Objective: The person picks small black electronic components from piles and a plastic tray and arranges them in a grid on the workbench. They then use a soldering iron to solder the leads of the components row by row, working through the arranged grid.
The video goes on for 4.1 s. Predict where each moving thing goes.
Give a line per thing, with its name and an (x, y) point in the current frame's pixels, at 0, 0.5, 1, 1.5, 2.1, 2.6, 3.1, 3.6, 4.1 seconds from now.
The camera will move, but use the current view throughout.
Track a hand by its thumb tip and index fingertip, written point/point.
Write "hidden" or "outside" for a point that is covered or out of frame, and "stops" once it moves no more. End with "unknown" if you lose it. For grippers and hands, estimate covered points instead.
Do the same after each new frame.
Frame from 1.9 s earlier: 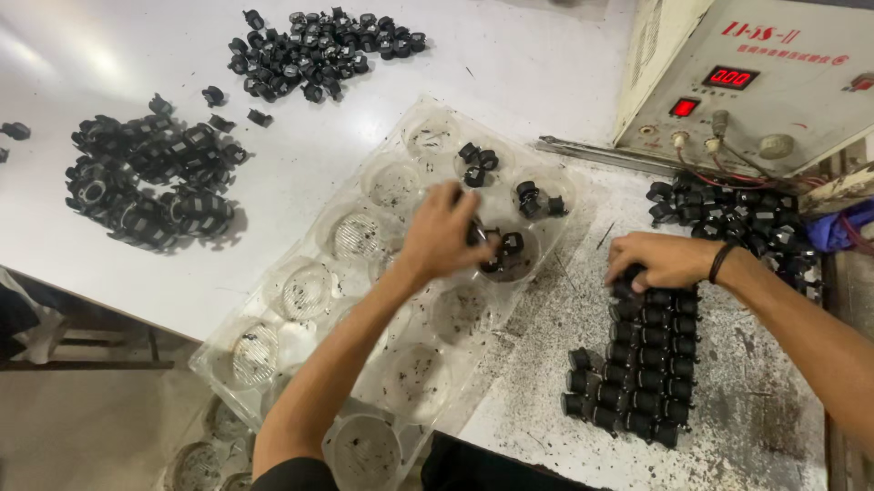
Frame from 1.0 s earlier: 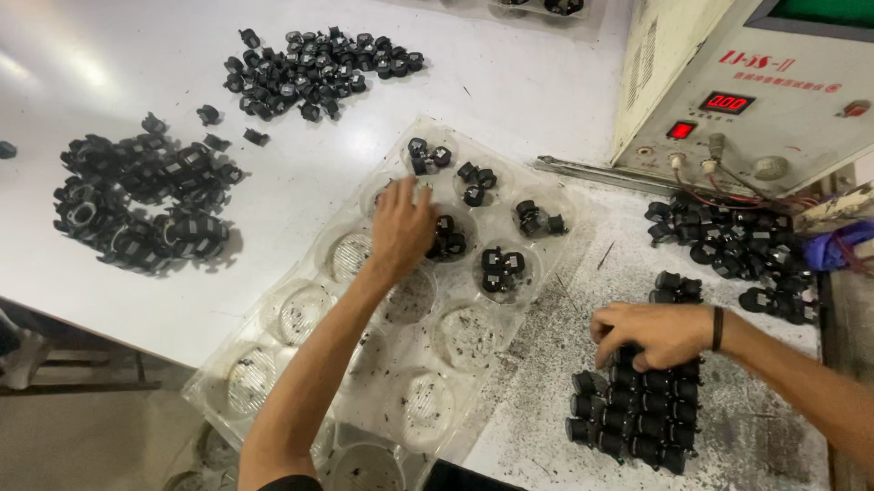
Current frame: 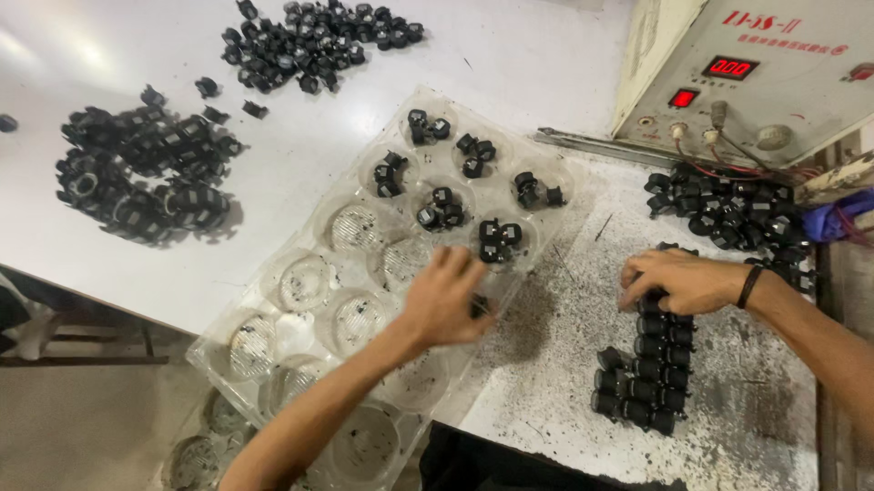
handful of small black components: (463, 262) (405, 246) stops
handful of small black components: (478, 306) (469, 262) stops
handful of small black components: (608, 385) (616, 395) (527, 321) (366, 220) (363, 210) (357, 207) stops
handful of small black components: hidden (663, 302) (660, 280) (521, 283) (443, 327) stops
handful of small black components: hidden hidden hidden hidden (667, 322) (604, 299) (374, 300) stops
handful of small black components: hidden hidden hidden hidden hidden hidden (698, 273) (699, 274) (396, 400)
left hand: (495, 311)/(483, 268) (588, 416)/(602, 347) (541, 344)/(532, 289) (401, 229)/(374, 212) (393, 206)/(360, 200) stops
right hand: (666, 305)/(624, 309) (679, 324)/(642, 306) (666, 297)/(638, 279) (537, 313)/(510, 302) (689, 329)/(639, 323) (618, 304)/(583, 301) (480, 266)/(451, 276) (706, 286)/(674, 274) (423, 435)/(399, 435)

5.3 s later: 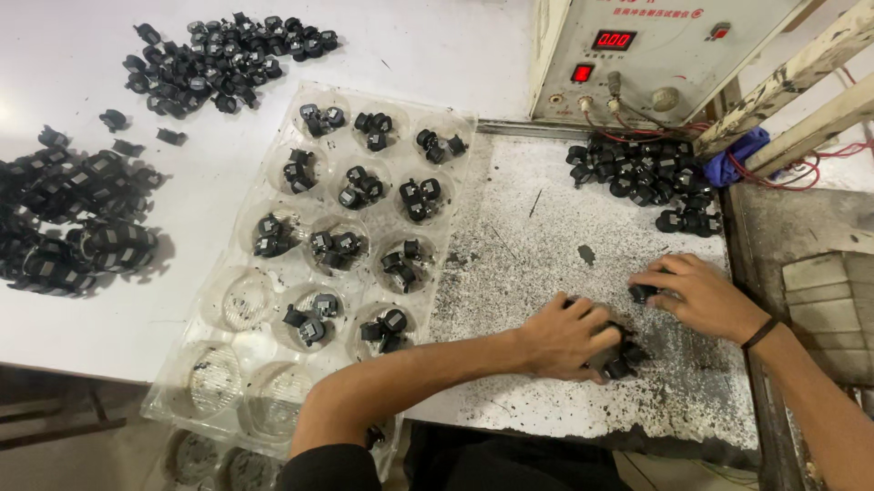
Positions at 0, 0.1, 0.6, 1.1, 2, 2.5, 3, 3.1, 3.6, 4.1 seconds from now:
clear plastic tray with round cups: (336, 254) (336, 254) (336, 254) (336, 254) (340, 251) (342, 250) (350, 252) (349, 252) (342, 251) (385, 183)
handful of small black components: (321, 119) (321, 119) (321, 119) (321, 119) (321, 119) (321, 119) (321, 119) (321, 119) (321, 119) (354, 56)
handful of small black components: (299, 170) (299, 170) (299, 170) (299, 170) (299, 170) (299, 170) (299, 170) (299, 170) (299, 170) (338, 103)
handful of small black components: (336, 248) (336, 248) (336, 248) (336, 248) (336, 248) (336, 248) (336, 248) (336, 248) (336, 248) (380, 168)
handful of small black components: (402, 265) (402, 265) (402, 265) (402, 265) (402, 265) (402, 265) (402, 265) (402, 265) (402, 265) (441, 174)
handful of small black components: (273, 236) (273, 236) (273, 236) (273, 236) (273, 236) (273, 236) (273, 236) (273, 236) (273, 236) (322, 163)
handful of small black components: (385, 330) (385, 330) (385, 330) (385, 330) (385, 330) (385, 330) (385, 330) (385, 330) (385, 330) (426, 228)
handful of small black components: (311, 318) (311, 318) (311, 318) (311, 318) (311, 318) (311, 318) (311, 318) (311, 318) (311, 318) (358, 218)
handful of small black components: (369, 414) (370, 414) (370, 414) (370, 414) (370, 414) (370, 414) (370, 414) (370, 414) (370, 414) (403, 302)
handful of small black components: (598, 348) (542, 313) (229, 361) (228, 354) (221, 367) (221, 367) (221, 367) (221, 367) (221, 367) (259, 273)
handful of small black components: (643, 291) (641, 287) (407, 320) (294, 395) (294, 395) (294, 395) (294, 395) (294, 395) (294, 395) (319, 283)
handful of small black components: (625, 357) (625, 357) hidden hidden (544, 290) (232, 294) (259, 296) (259, 296) (259, 296) (302, 213)
left hand: (603, 385)/(610, 337) (561, 355)/(568, 322) (254, 345)/(235, 354) (259, 338)/(239, 348) unknown
right hand: (648, 304)/(633, 281) (645, 301)/(631, 280) (420, 340)/(405, 339) (405, 338)/(369, 350) (520, 299)/(536, 286) (228, 330)/(226, 306) (426, 89)/(434, 18) (454, 136)/(472, 89) (439, 196)/(458, 182) (469, 112)/(494, 89)

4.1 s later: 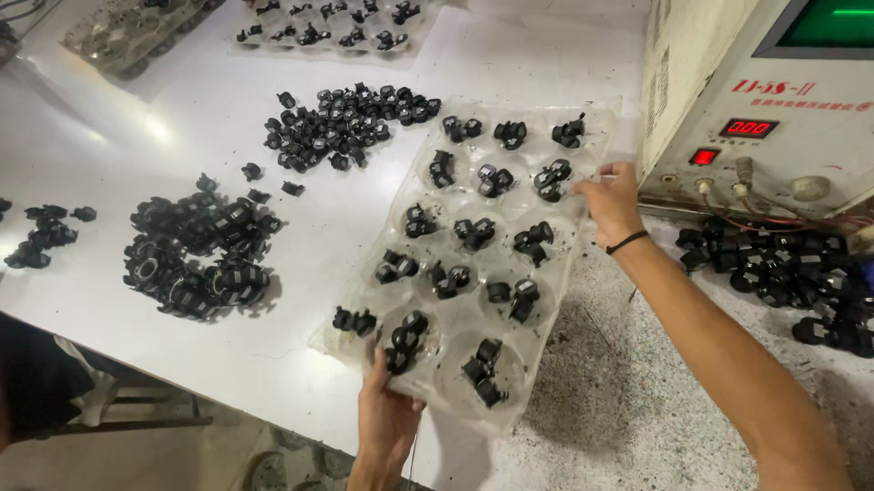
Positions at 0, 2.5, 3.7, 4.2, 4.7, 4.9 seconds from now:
clear plastic tray with round cups: (474, 241) (529, 26) stops
heap of small black components: (341, 123) (357, 162) (395, 210) (401, 214) (398, 210) (403, 216)
handful of small black components: (462, 128) outside hidden hidden hidden hidden
handful of small black components: (441, 168) (517, 4) hidden hidden hidden hidden
handful of small black components: (474, 232) (564, 42) hidden hidden hidden hidden
handful of small black components: (533, 241) (616, 39) hidden hidden hidden hidden
handful of small black components: (419, 221) (519, 40) hidden hidden hidden hidden
handful of small black components: (513, 297) (620, 83) hidden hidden hidden hidden
handful of small black components: (448, 278) (565, 81) hidden hidden hidden hidden
handful of small black components: (483, 371) (630, 134) hidden hidden hidden hidden
handful of small black components: (354, 322) (510, 126) hidden hidden hidden hidden
handful of small black components: (406, 341) (571, 136) hidden hidden hidden hidden
handful of small black components: (396, 266) (514, 79) hidden hidden hidden hidden
left hand: (376, 350)/(393, 333) (383, 131)/(372, 117) (442, 92)/(429, 79) (462, 118)/(457, 95) (467, 131)/(473, 105) (481, 175)/(494, 160)

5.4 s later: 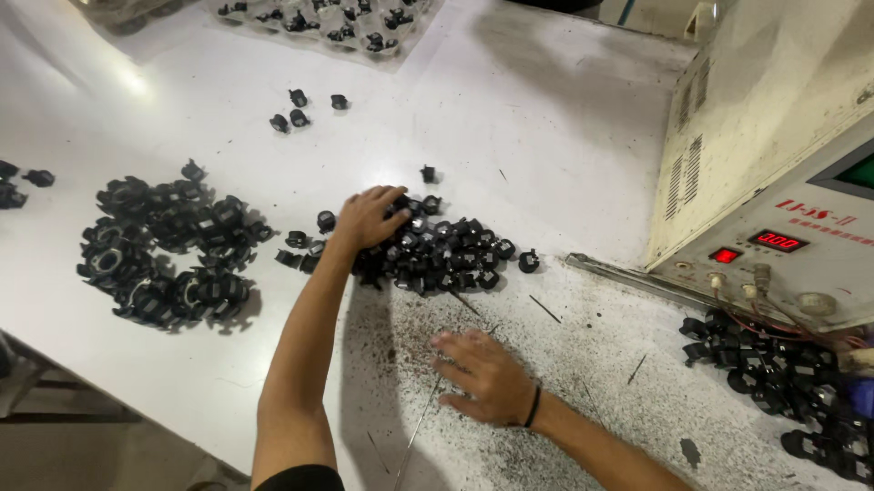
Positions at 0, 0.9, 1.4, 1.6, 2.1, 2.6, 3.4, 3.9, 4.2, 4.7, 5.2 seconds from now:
heap of small black components: (423, 250) (452, 287) (546, 346) (608, 379) (645, 401) (656, 387) (708, 405) (784, 471) (789, 463) stops
small black round component: hidden hidden hidden hidden hidden hidden hidden (630, 376) (617, 372) (611, 385) (612, 391)
small black round component: hidden hidden hidden hidden hidden hidden hidden hidden (660, 386) (647, 400) (631, 432)
left hand: (426, 207)/(418, 174) (436, 247)/(420, 215) (533, 280)/(525, 249) (612, 303)/(602, 269) (441, 411)/(442, 357) (402, 386)/(407, 349) (675, 338)/(659, 307) (630, 389)/(642, 362) (610, 382)/(626, 366) (609, 391)/(618, 378) (611, 393)/(627, 384)
right hand: (438, 392)/(431, 351) (429, 255)/(425, 218) (532, 291)/(536, 253) (603, 314)/(612, 271) (584, 488)/(585, 424) (549, 445)/(549, 413) (614, 470)/(607, 443) (649, 460)/(653, 434) (655, 419)/(666, 392) (641, 405)/(652, 395) (622, 443)/(628, 430)

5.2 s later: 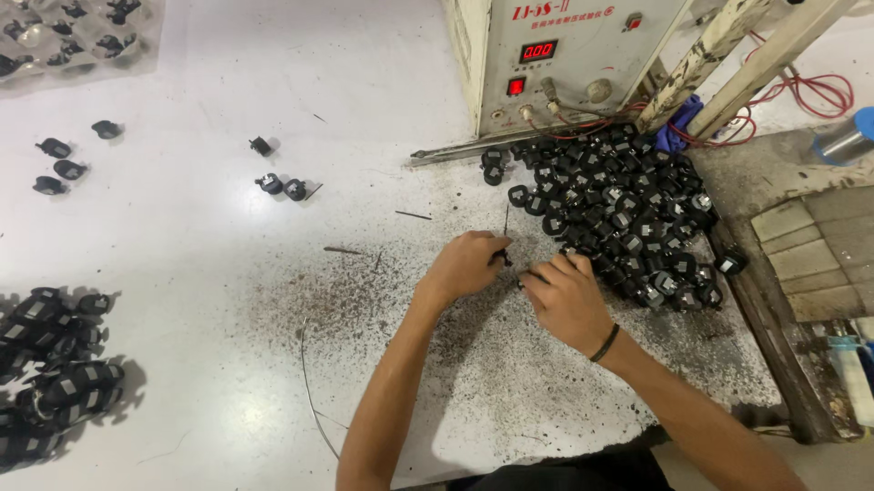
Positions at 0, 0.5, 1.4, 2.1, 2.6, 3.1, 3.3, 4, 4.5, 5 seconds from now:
small black round component: (527, 278) (517, 274) hidden (501, 269) (497, 271) (500, 276) stops
small black round component: hidden hidden hidden hidden (508, 309) (506, 303) (506, 300) stops
small black round component: hidden hidden hidden hidden hidden (542, 297) (512, 311) stops
left hand: (499, 258)/(508, 244) (503, 257)/(515, 243) (490, 261)/(506, 249) (495, 278)/(510, 255) (493, 279)/(510, 259) (504, 299)/(514, 259) (501, 299)/(513, 262) (502, 299)/(514, 263) (505, 327)/(514, 260) (510, 339)/(522, 256)
right hand: (525, 291)/(525, 278) (511, 280)/(523, 280) (515, 317)/(514, 293) (538, 274)/(536, 254) (514, 316)/(525, 311) (543, 302)/(548, 298) (516, 326)/(525, 323) (509, 322)/(521, 314) (526, 349)/(529, 341) (567, 279)/(564, 275)

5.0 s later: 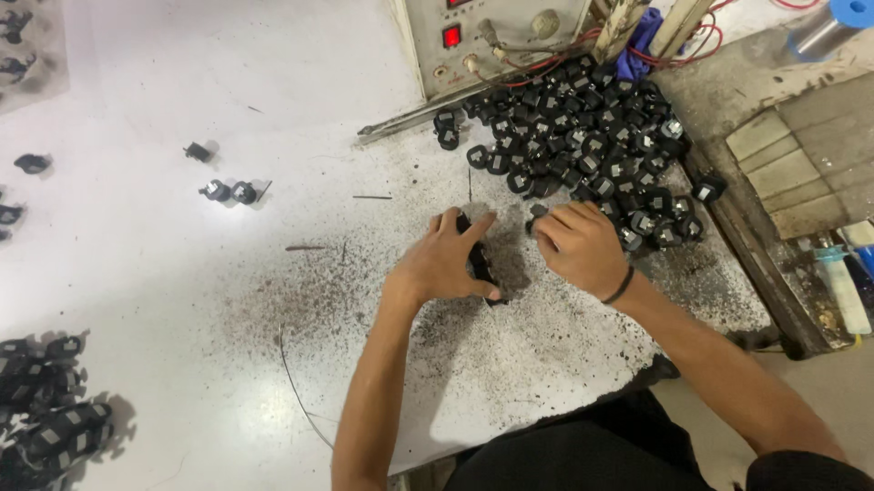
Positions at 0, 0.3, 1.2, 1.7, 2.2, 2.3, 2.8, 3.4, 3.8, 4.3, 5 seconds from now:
small black round component: (537, 224) (519, 284) (487, 313) (494, 313) (496, 317) (497, 318) (500, 325) stops
small black round component: hidden hidden (538, 264) (507, 336) (507, 337) (505, 337) (511, 336) (506, 347) stops
small black round component: hidden hidden hidden (585, 230) (544, 286) (538, 322) (508, 355) (510, 355) (511, 354) (518, 376) (518, 376)
small black round component: hidden hidden hidden hidden (598, 241) (598, 241) (595, 240) (544, 364) (518, 374) hidden hidden
small black round component: hidden hidden hidden hidden hidden hidden hidden hidden hidden (509, 234) (490, 216)
left hand: (493, 303)/(493, 215) (491, 315)/(497, 217) (480, 305)/(479, 220) (489, 323)/(487, 315) (502, 349)/(503, 333) (500, 350)/(503, 334) (499, 346)/(500, 337) (504, 370)/(505, 356) (506, 368)/(508, 356) (462, 226)/(463, 215) (489, 218)/(497, 201)
right hand: (543, 231)/(539, 228) (541, 294)/(535, 280) (529, 276)/(535, 252) (507, 352)/(512, 340) (545, 304)/(545, 278) (543, 340)/(541, 318) (597, 257)/(589, 244) (554, 372)/(564, 371) (535, 340)/(544, 335) (512, 238)/(517, 233) (532, 242)/(532, 236)

